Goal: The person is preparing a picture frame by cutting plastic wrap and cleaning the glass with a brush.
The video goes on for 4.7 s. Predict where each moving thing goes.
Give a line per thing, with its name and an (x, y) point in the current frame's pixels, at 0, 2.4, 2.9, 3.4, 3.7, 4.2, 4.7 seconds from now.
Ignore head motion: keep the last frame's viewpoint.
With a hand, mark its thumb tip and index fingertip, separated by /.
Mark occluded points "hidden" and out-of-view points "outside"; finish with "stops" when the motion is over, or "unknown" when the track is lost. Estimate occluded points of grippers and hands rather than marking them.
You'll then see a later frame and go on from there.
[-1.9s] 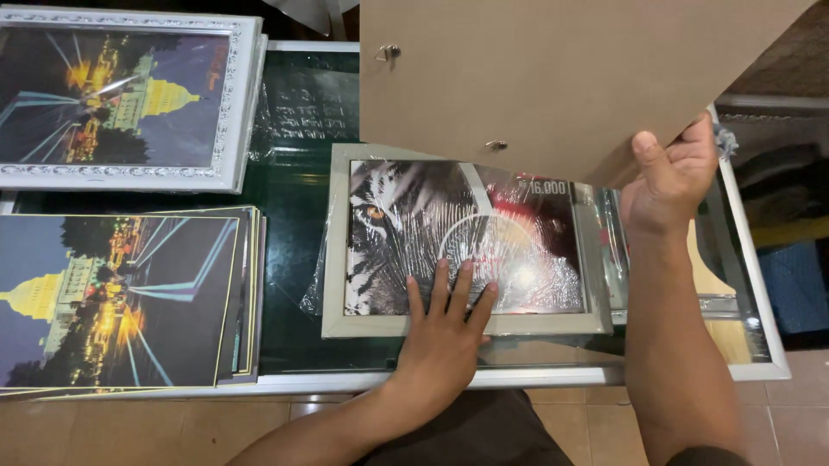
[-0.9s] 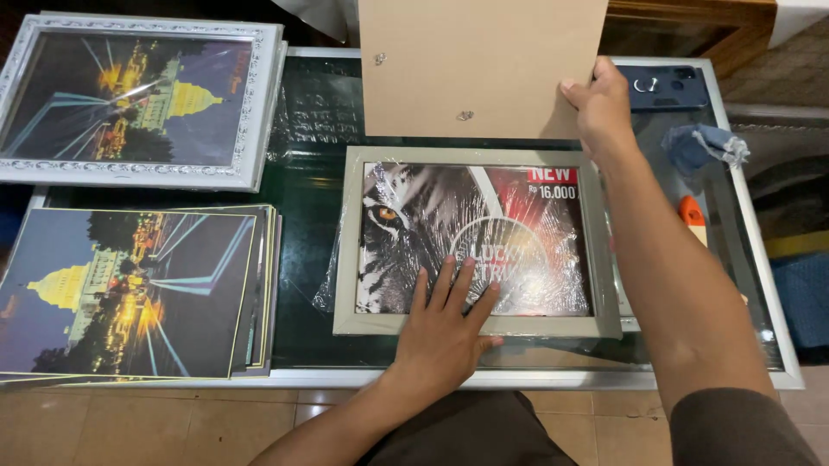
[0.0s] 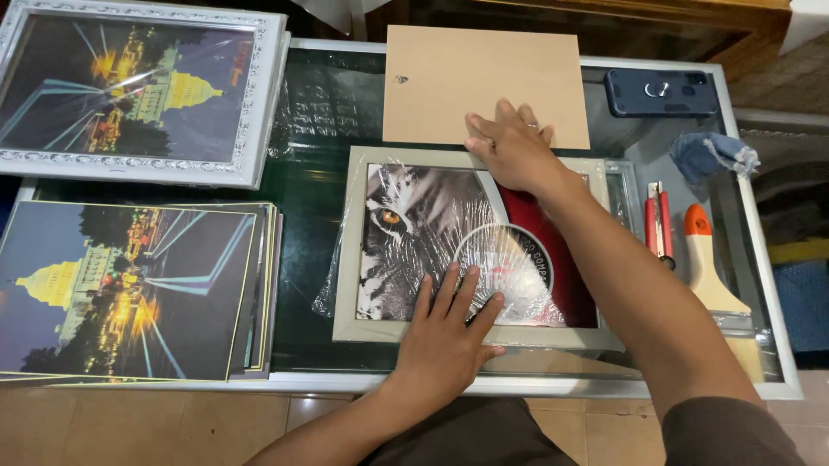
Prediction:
clear plastic wrap: (477, 246) (477, 246) (480, 249) (482, 240) (483, 234) (482, 99) (485, 74)
left hand: (502, 352)/(498, 296) (436, 273)/(418, 218) (393, 313)/(386, 272) (381, 282)/(375, 280) (379, 257)/(377, 256) (421, 94)/(371, 1) (437, 162)/(414, 120)

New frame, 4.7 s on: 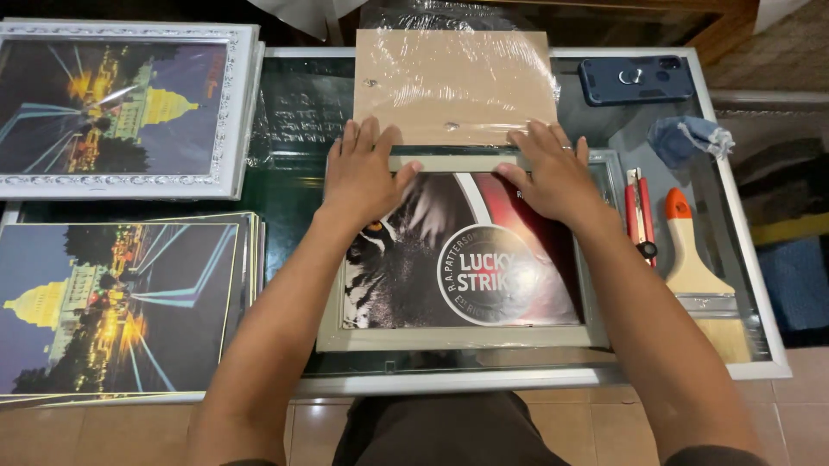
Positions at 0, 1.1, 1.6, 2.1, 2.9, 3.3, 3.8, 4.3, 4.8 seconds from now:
Lucky Strike tiger poster: (461, 250) (468, 245) (534, 387) (566, 458) hidden hidden hidden hidden hidden
wide paintbrush with orange-tipped handle: (694, 276) (694, 276) (694, 276) (694, 276) (694, 276) (694, 276) (694, 276) (742, 238) (405, 178)
left hand: (415, 165)/(390, 125) (377, 184)/(334, 141) (357, 169)/(347, 152) (363, 171)/(352, 156) (359, 165)/(348, 150) (357, 168)/(345, 152) (358, 168)/(341, 154) (349, 163)/(344, 162) (346, 160)/(341, 161)
right hand: (502, 171)/(513, 136) (586, 172)/(567, 166) unknown

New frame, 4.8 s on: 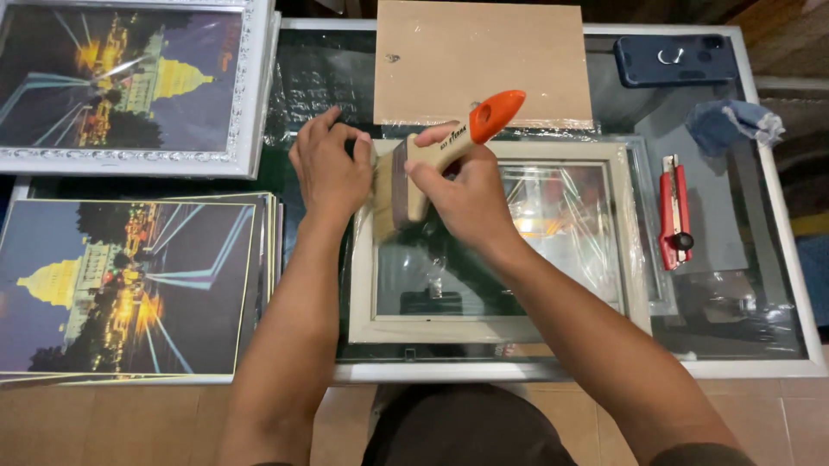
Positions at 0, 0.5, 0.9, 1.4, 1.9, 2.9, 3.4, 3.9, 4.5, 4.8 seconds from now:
wide paintbrush with orange-tipped handle: (438, 162) (659, 150) (418, 236) (709, 228) (640, 313) (435, 239) (417, 240) (462, 155) (656, 137) (431, 248)
left hand: (365, 139)/(361, 140) (378, 134)/(367, 138) (384, 133)/(369, 132) (386, 132)/(372, 133) (383, 133)/(369, 134) (371, 126)/(365, 129) (362, 122)/(362, 125) (367, 124)/(362, 125) stops
right hand: (421, 157)/(428, 138) (646, 153)/(643, 135) (419, 244)/(412, 216) (689, 230)/(689, 190) (636, 334)/(605, 303) (460, 257)/(420, 239) (427, 258)/(393, 251) (460, 147)/(460, 127) (638, 135)/(644, 122) (432, 249)/(425, 218)

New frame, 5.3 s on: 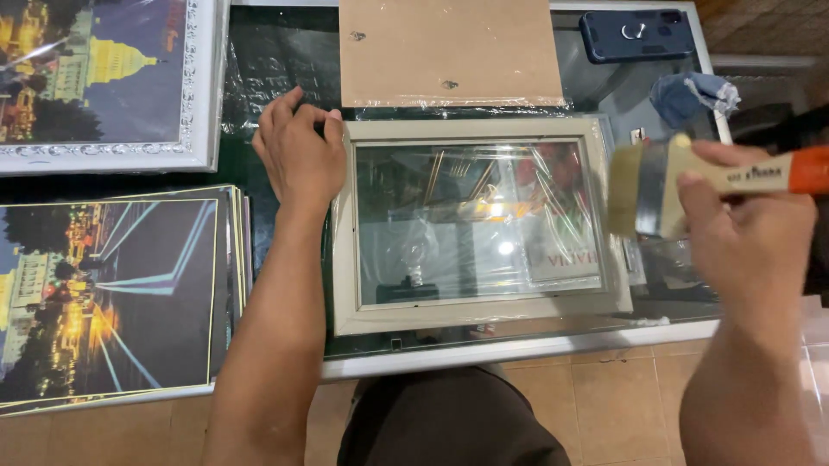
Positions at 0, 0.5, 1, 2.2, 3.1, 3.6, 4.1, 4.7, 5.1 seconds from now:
wide paintbrush with orange-tipped handle: (706, 184) (667, 287) (410, 154) (551, 183) (629, 220) (644, 211) (624, 137) (578, 163) (538, 87)
right hand: (680, 179)/(684, 161) (639, 283)/(642, 258) (394, 169)/(399, 140) (551, 206)/(535, 188) (618, 209)/(623, 205) (627, 195)/(628, 184) (597, 145)/(598, 133) (554, 165)/(555, 162) (518, 96)/(527, 91)

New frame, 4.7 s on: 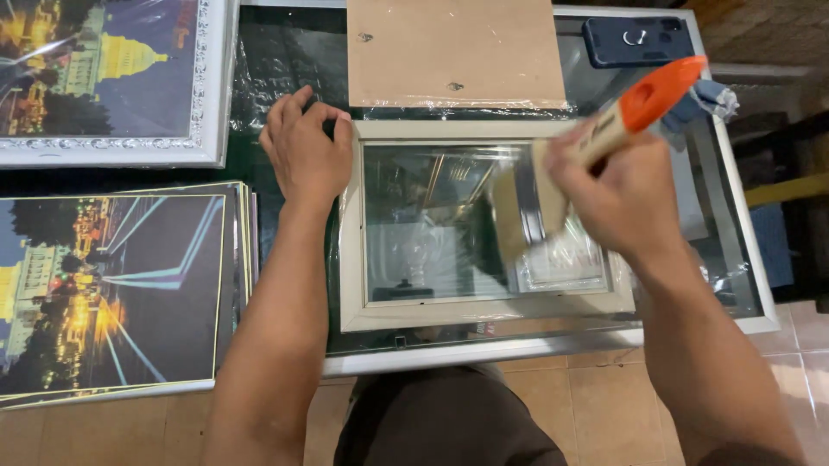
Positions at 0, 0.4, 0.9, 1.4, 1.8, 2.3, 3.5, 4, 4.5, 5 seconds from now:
wide paintbrush with orange-tipped handle: (576, 162) (538, 89) (501, 100) (417, 278) (566, 237) (382, 202) (639, 140) (523, 191) (384, 263) (610, 220)
right hand: (553, 164)/(554, 161) (519, 97)/(527, 92) (483, 100)/(494, 89) (409, 272)/(405, 256) (552, 236)/(548, 223) (381, 210)/(385, 193) (614, 134)/(615, 142) (510, 192)/(508, 180) (391, 282)/(393, 254) (588, 214)/(589, 221)

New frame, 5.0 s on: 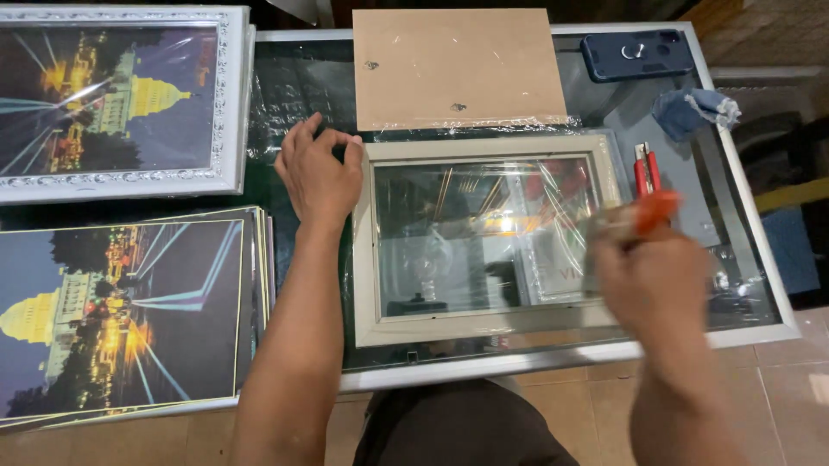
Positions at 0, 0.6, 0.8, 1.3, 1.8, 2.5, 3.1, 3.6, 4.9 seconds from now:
wide paintbrush with orange-tipped handle: (622, 233) (680, 203) (469, 190) (656, 154) (486, 175) (498, 230) (451, 268) (374, 296) (647, 208)
right hand: (599, 228)/(601, 235) (657, 190)/(658, 190) (468, 197)/(479, 189) (625, 145)/(619, 143) (488, 169)/(479, 158) (505, 223)/(494, 209) (455, 268)/(448, 253) (391, 326)/(395, 297) (646, 195)/(633, 186)

